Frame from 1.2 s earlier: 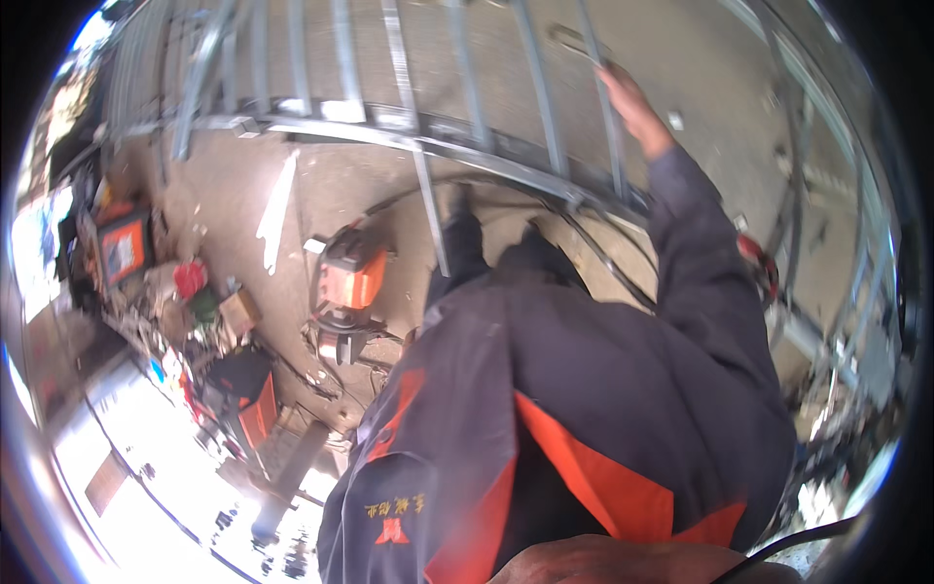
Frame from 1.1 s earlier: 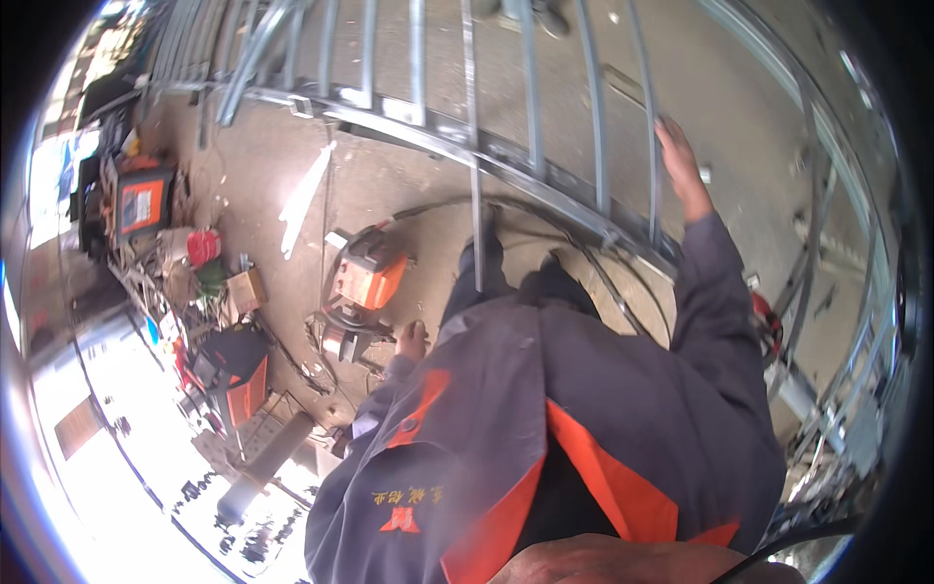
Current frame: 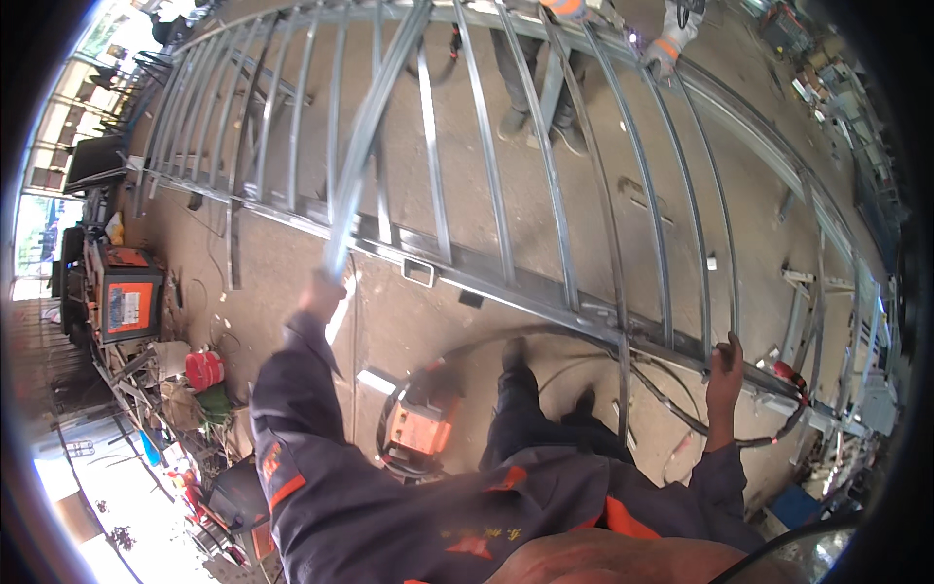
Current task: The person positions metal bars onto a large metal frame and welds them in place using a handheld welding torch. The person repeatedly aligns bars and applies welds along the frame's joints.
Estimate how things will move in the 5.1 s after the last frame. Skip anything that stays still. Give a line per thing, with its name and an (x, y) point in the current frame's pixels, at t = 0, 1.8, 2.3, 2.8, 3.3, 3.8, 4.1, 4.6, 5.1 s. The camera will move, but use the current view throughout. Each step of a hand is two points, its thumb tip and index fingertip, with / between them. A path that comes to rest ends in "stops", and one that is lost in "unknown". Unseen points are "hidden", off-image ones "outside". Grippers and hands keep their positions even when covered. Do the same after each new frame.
bundle of metal bars: (371, 124) (732, 425) (758, 443) (823, 470) (829, 466) (836, 437) (833, 432) (812, 414) (824, 435)
silver metal bar: hidden hidden (778, 292) (769, 267) (756, 274) (746, 335) (750, 338) (768, 293) (768, 293)
silver metal bar: hidden hidden hidden hidden hidden hidden hidden (719, 348) (790, 296)
left hand: (342, 289)/(328, 278) (743, 459)/(741, 442) (724, 441)/(719, 428) (722, 452)/(715, 443) (723, 457)/(711, 446) (721, 454)/(711, 443) (726, 449)/(715, 438) (754, 414)/(735, 389) (732, 425)/(715, 408)
right hand: (716, 352)/(729, 334) (725, 482)/(731, 472) (760, 400)/(753, 403) (759, 319)/(750, 326) (748, 304)/(740, 315) (741, 305)/(733, 314) (747, 311)/(741, 316) (747, 435)/(739, 426) (784, 303)/(778, 301)

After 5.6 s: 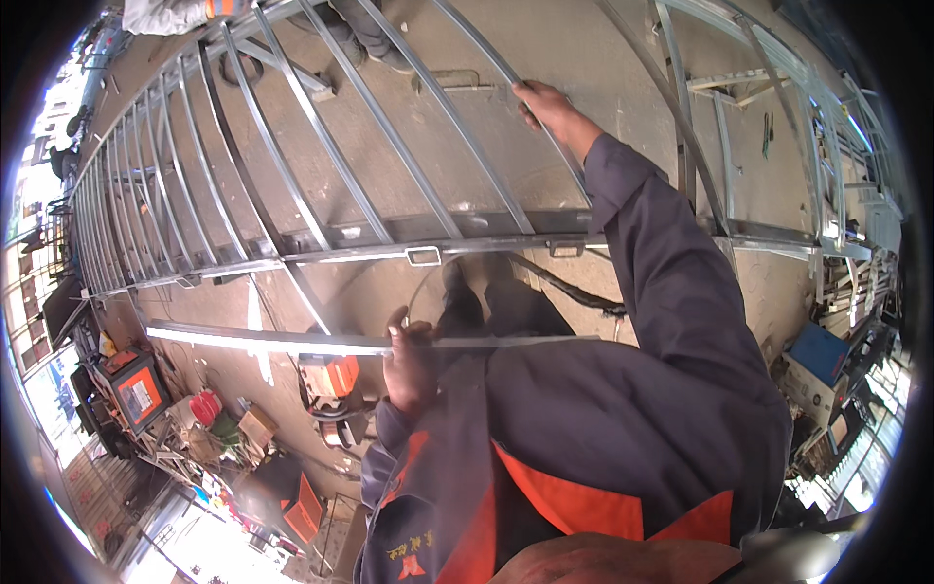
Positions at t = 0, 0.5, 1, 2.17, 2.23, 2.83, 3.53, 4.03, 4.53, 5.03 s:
bundle of metal bars: (350, 345) (385, 342) (385, 337) (590, 103) (590, 102) (576, 100) (619, 174) (592, 102) stops
silver metal bar: (525, 95) (575, 172) (570, 175) (537, 107) stops
left hand: (387, 330)/(401, 307) (393, 324)/(413, 310) (396, 321)/(418, 308) (474, 313)/(477, 301) (462, 322)/(466, 314) (418, 396)/(415, 400) (421, 407)/(419, 412) (419, 380)/(415, 382) (438, 342)/(431, 340) (501, 337)/(490, 333)
right hand: (513, 84)/(510, 96) (521, 88)/(517, 100) (520, 92)/(513, 103) (619, 185)/(619, 181) (615, 168)/(613, 169) (574, 109)/(571, 122) (582, 106)/(571, 112) (709, 188)/(699, 178) (576, 415)/(574, 413) (584, 406)/(581, 401)

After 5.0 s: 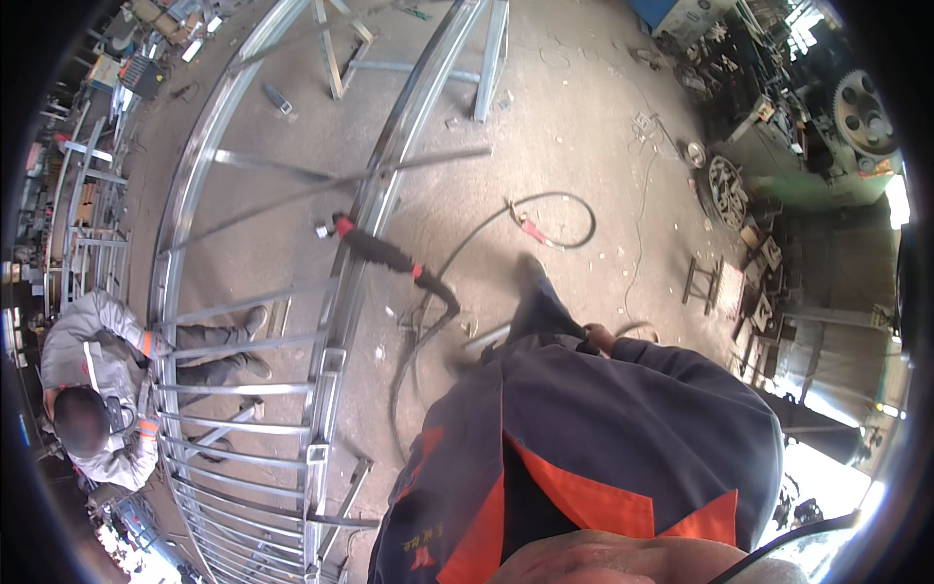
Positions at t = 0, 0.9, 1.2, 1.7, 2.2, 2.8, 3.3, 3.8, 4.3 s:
silver metal bar: hidden outside outside outside outside (302, 97) (254, 218) (279, 224) (270, 198)
left hand: (446, 405)/(446, 409) (484, 284)/(481, 294) (497, 265)/(495, 278) (557, 196)/(558, 214) (600, 205)/(603, 222) (569, 290)/(570, 298) (581, 335)/(582, 340) (446, 289)/(431, 304) (351, 223)/(351, 233)
right hand: (581, 334)/(579, 332) (588, 76)/(587, 75) outside outside outside (430, 85)/(438, 86) (333, 198)/(347, 198) (316, 216)/(330, 216) (346, 178)/(357, 175)

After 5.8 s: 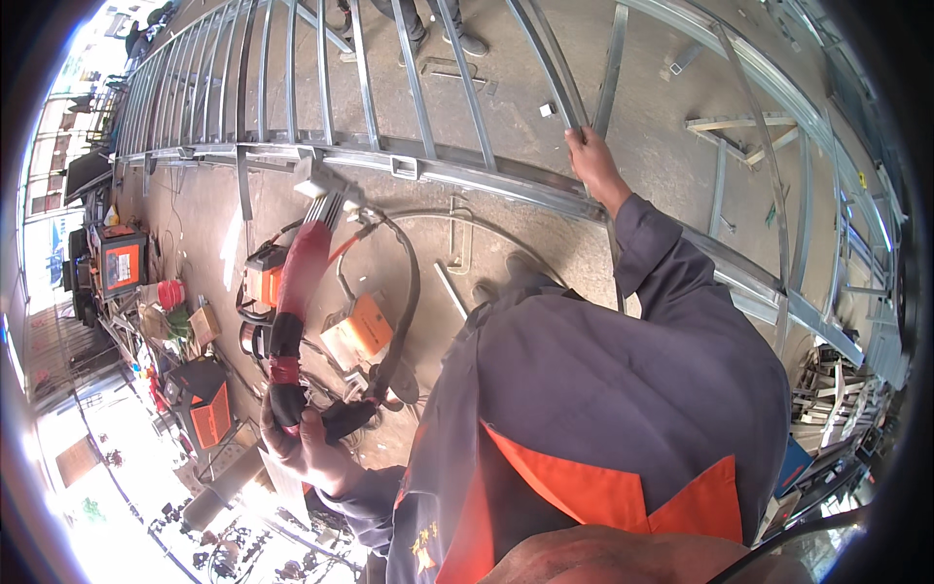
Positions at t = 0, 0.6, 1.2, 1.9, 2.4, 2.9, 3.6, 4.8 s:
silver metal bar: (552, 70) (538, 83) (537, 90) (556, 131) (550, 137) (531, 123) hidden hidden
welding torch with red-taped handle: (315, 226) (389, 315) (416, 288) (431, 288) (440, 286) (422, 292) (268, 247) (360, 54)
left hand: (304, 411)/(271, 392) (392, 400)/(372, 387) (418, 379)/(397, 364) (424, 378)/(410, 363) (427, 375)/(411, 358) (414, 373)/(398, 356) (375, 369)/(342, 337) (277, 107)/(281, 93)
right hand: (566, 130)/(567, 142) (550, 129)/(552, 134) (550, 127)/(549, 140) (546, 127)/(546, 133) (543, 139)/(543, 147) (541, 159)/(546, 162) (274, 290)/(279, 273) (348, 72)/(373, 63)

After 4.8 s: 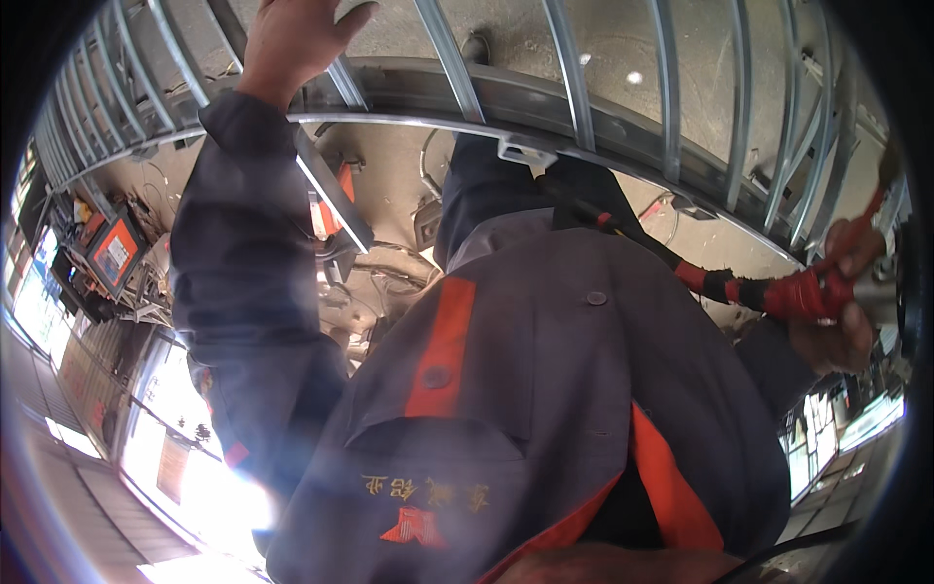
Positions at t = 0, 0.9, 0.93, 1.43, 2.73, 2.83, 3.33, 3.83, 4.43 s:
welding torch with red-taped handle: (861, 296) (809, 134) (810, 133) (860, 145) (744, 95) (720, 94) (559, 34) (611, 14) (477, 24)
left hand: (367, 12)/outside (374, 10)/(353, 18) (376, 8)/(353, 16) (325, 28)/(303, 8) (515, 119)/(499, 111) (517, 122)/(500, 115) (512, 121)/(497, 122) (519, 128)/(497, 127) (511, 150)/(498, 124)
right hand: (838, 327)/(847, 268) (873, 187)/(784, 62) (882, 183)/(791, 56) unknown

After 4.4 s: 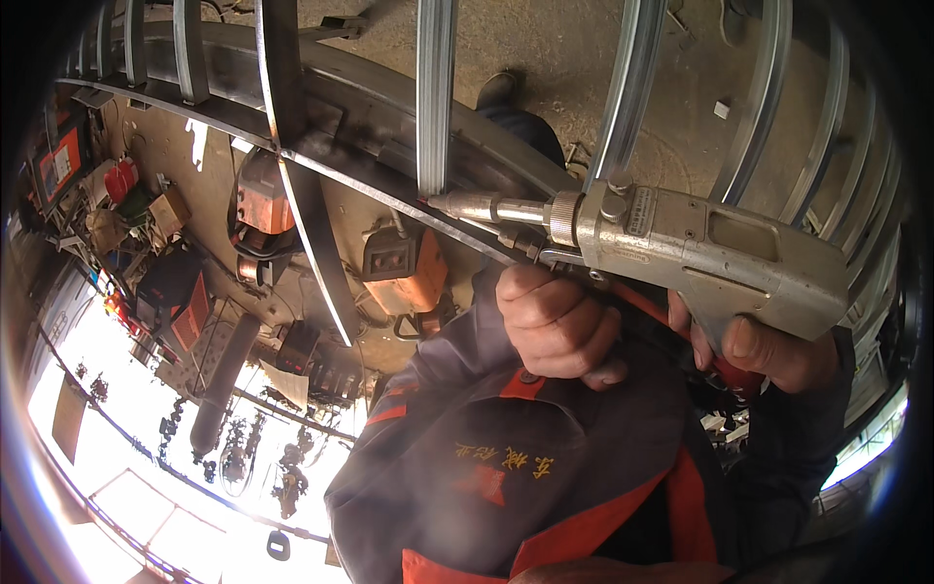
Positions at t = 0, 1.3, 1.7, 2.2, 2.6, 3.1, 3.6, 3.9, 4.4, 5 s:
welding torch with red-taped handle: (700, 251) (699, 267) (700, 274) (824, 342) (796, 402) (750, 413) (729, 372) (728, 362) stops
left hand: (616, 367)/(605, 317) (614, 342)/(593, 331) (614, 377)/(597, 323) (610, 330)/(608, 302) (601, 176)/(595, 103) (653, 93)/(649, 75) (670, 79)/(649, 66) (670, 79)/(647, 67) (660, 74)/(629, 68) (672, 71)/(640, 63)
right hand: (728, 341)/(683, 288) (714, 358)/(684, 302) (719, 364)/(687, 311) (824, 455)/(789, 369) (782, 486)/(769, 405) (741, 473)/(733, 419) (734, 428)/(713, 365) (736, 413)/(711, 351) stops

